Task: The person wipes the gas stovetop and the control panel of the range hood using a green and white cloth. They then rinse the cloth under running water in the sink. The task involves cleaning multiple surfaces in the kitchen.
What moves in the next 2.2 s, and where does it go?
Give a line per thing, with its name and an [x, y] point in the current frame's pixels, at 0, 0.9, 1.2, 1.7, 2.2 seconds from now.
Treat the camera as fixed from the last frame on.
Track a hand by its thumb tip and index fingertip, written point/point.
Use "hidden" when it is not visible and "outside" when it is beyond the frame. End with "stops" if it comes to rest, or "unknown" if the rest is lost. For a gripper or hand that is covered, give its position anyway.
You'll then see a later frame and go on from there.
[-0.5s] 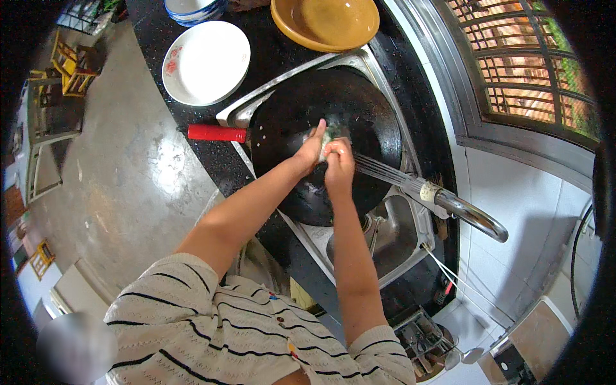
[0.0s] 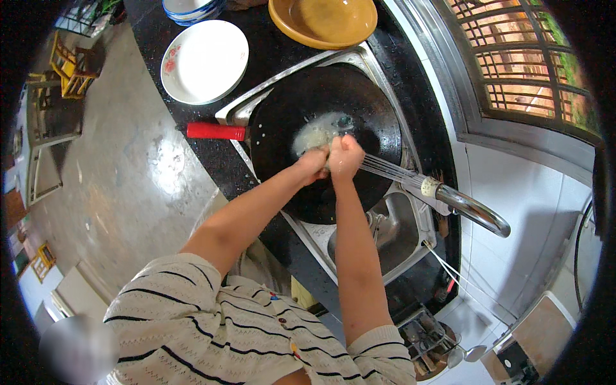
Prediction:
green and white cloth: [327, 154] [344, 164] [360, 170] [364, 173] [337, 157]
left hand: [330, 145]/[335, 154] [345, 135]/[350, 153] [370, 153]/[372, 175] [372, 183]/[369, 189] [337, 175]/[335, 172]
right hand: [339, 137]/[344, 150] [350, 173]/[352, 162] [379, 151]/[362, 144] [361, 152]/[355, 142] [352, 139]/[346, 145]

